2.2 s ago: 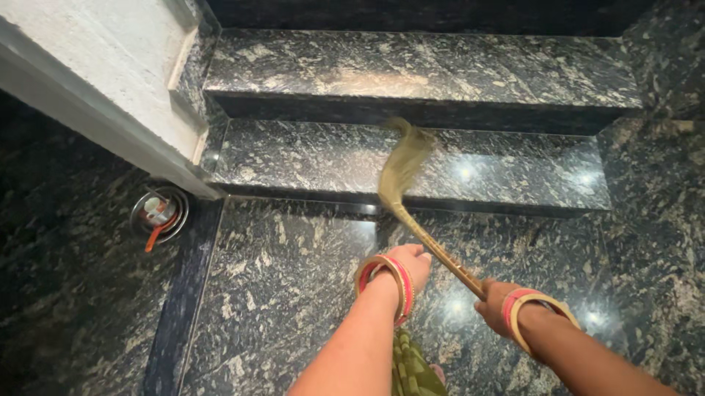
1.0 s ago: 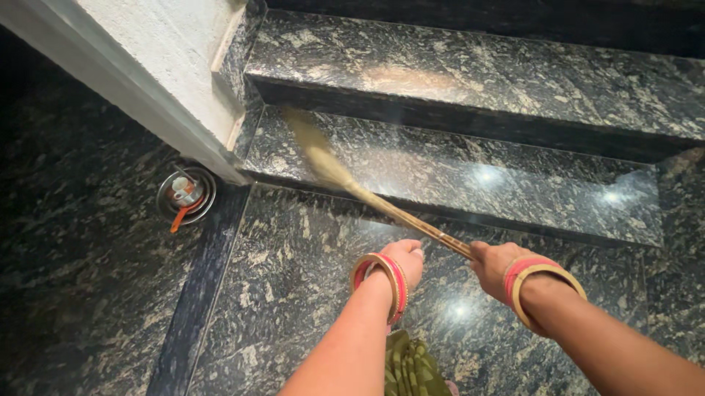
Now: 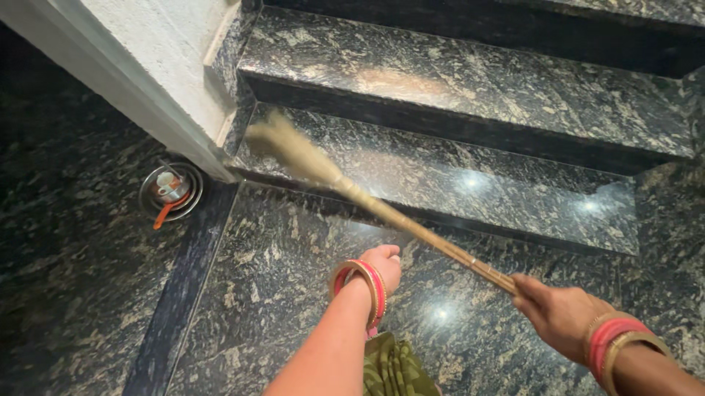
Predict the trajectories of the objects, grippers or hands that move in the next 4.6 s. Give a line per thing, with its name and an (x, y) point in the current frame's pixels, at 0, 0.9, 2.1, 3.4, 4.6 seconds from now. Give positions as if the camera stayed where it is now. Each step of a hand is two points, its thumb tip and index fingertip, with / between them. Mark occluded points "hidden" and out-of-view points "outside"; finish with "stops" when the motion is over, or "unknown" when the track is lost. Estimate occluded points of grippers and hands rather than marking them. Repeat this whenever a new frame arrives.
grass broom with yellow handle: (380, 209) (412, 222) (471, 258) (493, 254) (417, 209)
left hand: (397, 257)/(396, 249) (406, 259)/(408, 251) (486, 302)/(492, 299) (539, 299)/(538, 293) (428, 242)/(430, 235)
right hand: (515, 299)/(518, 283) (508, 312)/(510, 305) outside/(538, 392) (546, 357)/(544, 355) (493, 283)/(495, 280)

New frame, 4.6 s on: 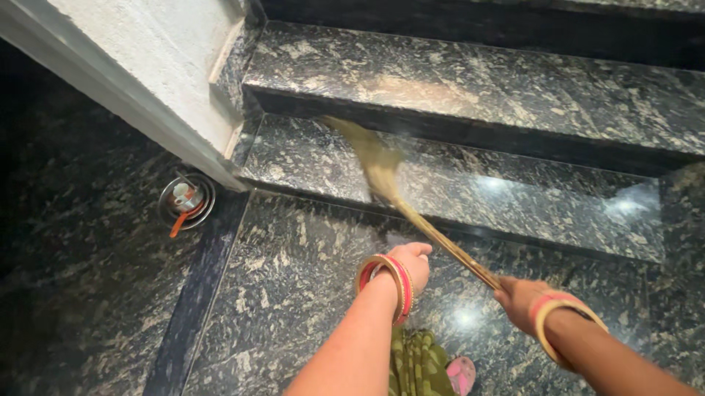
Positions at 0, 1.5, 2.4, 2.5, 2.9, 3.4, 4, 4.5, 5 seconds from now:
grass broom with yellow handle: (416, 220) (323, 179) (413, 208) (418, 208) (349, 194) (372, 208) (349, 222) (413, 221) (415, 232)
left hand: (424, 256)/(428, 248) (372, 234)/(372, 218) (392, 251)/(391, 236) (387, 252)/(387, 237) (371, 248)/(372, 233) (371, 251)/(373, 236) (369, 253)/(370, 239) (407, 266)/(409, 250) (421, 275)/(425, 258)
right hand: (498, 295)/(501, 290) (414, 242)/(413, 226) (522, 297)/(524, 281) (501, 278)/(506, 272) (428, 239)/(430, 235) (499, 292)/(498, 268) (454, 258)/(450, 241) (503, 289)/(498, 274) (525, 326)/(523, 305)

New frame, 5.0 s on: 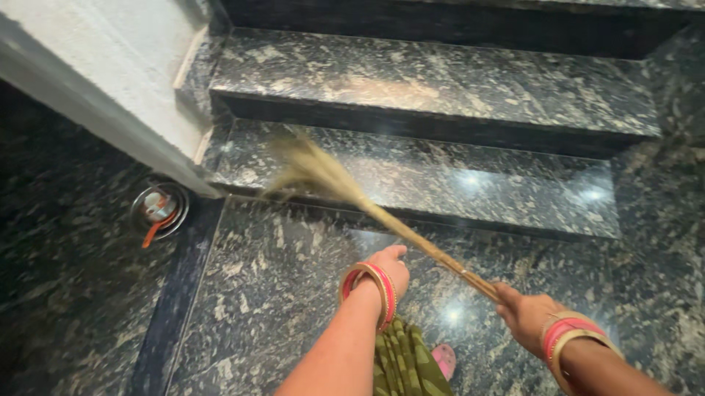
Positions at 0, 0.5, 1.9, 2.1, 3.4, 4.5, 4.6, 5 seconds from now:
grass broom with yellow handle: (393, 223) (390, 257) (620, 304) (655, 305) (400, 260) (348, 187) (333, 190) (304, 232)
left hand: (399, 264)/(404, 248) (441, 282)/(448, 265) (547, 319)/(558, 306) (537, 322)/(550, 309) (460, 304)/(468, 285) (359, 248)/(366, 233) (355, 246)/(363, 230) (368, 245)/(377, 231)
right hand: (500, 308)/(499, 288) (509, 350)/(506, 339) outside (631, 394)/outside (495, 354)/(493, 333) (409, 241)/(414, 231) (400, 233)/(405, 224) (421, 275)/(417, 258)

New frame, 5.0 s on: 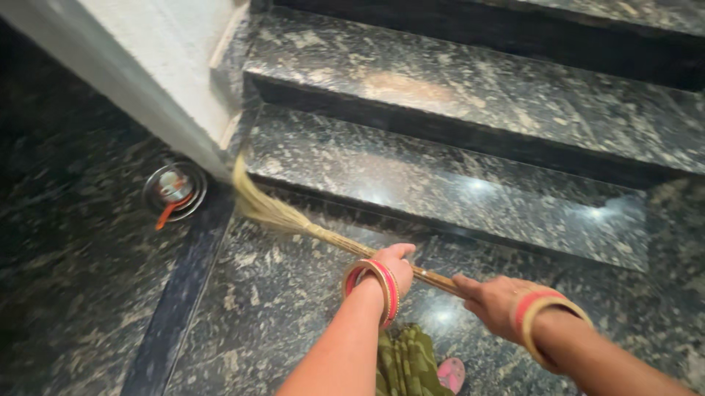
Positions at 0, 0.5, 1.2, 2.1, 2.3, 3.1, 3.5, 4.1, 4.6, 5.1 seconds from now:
grass broom with yellow handle: (342, 242) (420, 234) (385, 191) (335, 131) (358, 133) (580, 193) (682, 229) (644, 220) (627, 208) (426, 151)
left hand: (405, 262)/(413, 247) (428, 273)/(436, 258) (450, 265)/(457, 248) (362, 191)/(361, 176) (380, 196)/(381, 182) (539, 246)/(538, 231) (589, 267)/(589, 252) (597, 275)/(602, 258) (550, 261)/(552, 247) (434, 227)/(431, 208)
right hand: (466, 303)/(458, 283) (500, 324)/(498, 306) (502, 333)/(495, 301) (378, 187)/(376, 200) (397, 197)/(389, 206) (581, 268)/(571, 271) (669, 285)/(658, 290) (622, 303)/(616, 310) (588, 284)/(583, 292) (466, 274)/(469, 262)

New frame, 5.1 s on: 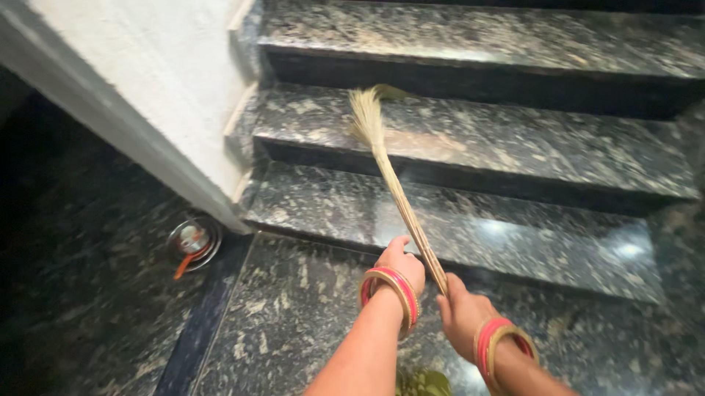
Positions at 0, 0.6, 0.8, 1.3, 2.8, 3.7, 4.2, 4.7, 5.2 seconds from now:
grass broom with yellow handle: (394, 187) (291, 175) (310, 172) (418, 174) (682, 224) (488, 206) (364, 186) (361, 163) (335, 224)
left hand: (408, 256)/(407, 238) (341, 237)/(341, 221) (343, 237)/(344, 221) (404, 237)/(405, 222) (540, 271)/(546, 256) (467, 256)/(473, 240) (392, 242)/(398, 224) (370, 238)/(375, 220) (378, 246)/(381, 230)
right hand: (441, 299)/(445, 287) (354, 237)/(362, 228) (356, 227)/(362, 235) (450, 240)/(446, 247) (651, 275)/(641, 281) (510, 288)/(511, 297) (451, 266)/(452, 252) (427, 216)/(426, 202) (462, 299)/(455, 275)

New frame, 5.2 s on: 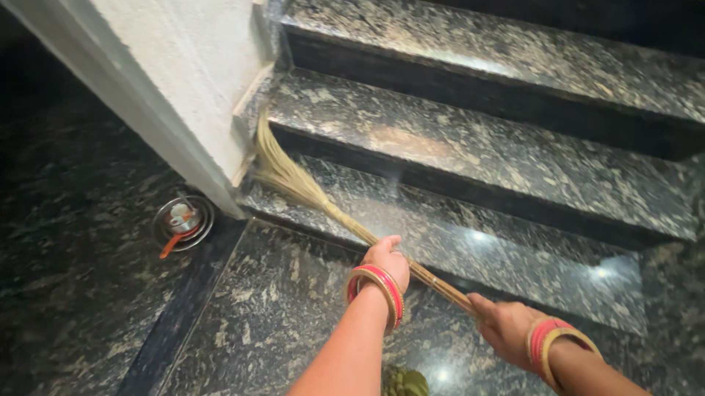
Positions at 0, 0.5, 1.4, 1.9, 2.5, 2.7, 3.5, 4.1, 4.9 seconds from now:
grass broom with yellow handle: (352, 225) (359, 230) (343, 269) (372, 248) (377, 257) (418, 266) (554, 335) (664, 376) (632, 386)
left hand: (395, 254)/(398, 238) (387, 269)/(391, 252) (391, 278)/(396, 260) (392, 280)/(397, 263) (399, 292)/(403, 275) (424, 304)/(432, 287) (519, 359)/(525, 344) (570, 386)/(577, 375) outside
right hand: (477, 322)/(471, 295) (435, 315)/(434, 301) (459, 348)/(445, 320) (479, 372)/(476, 341) (429, 337)/(429, 348) (464, 355)/(463, 367) outside outside outside

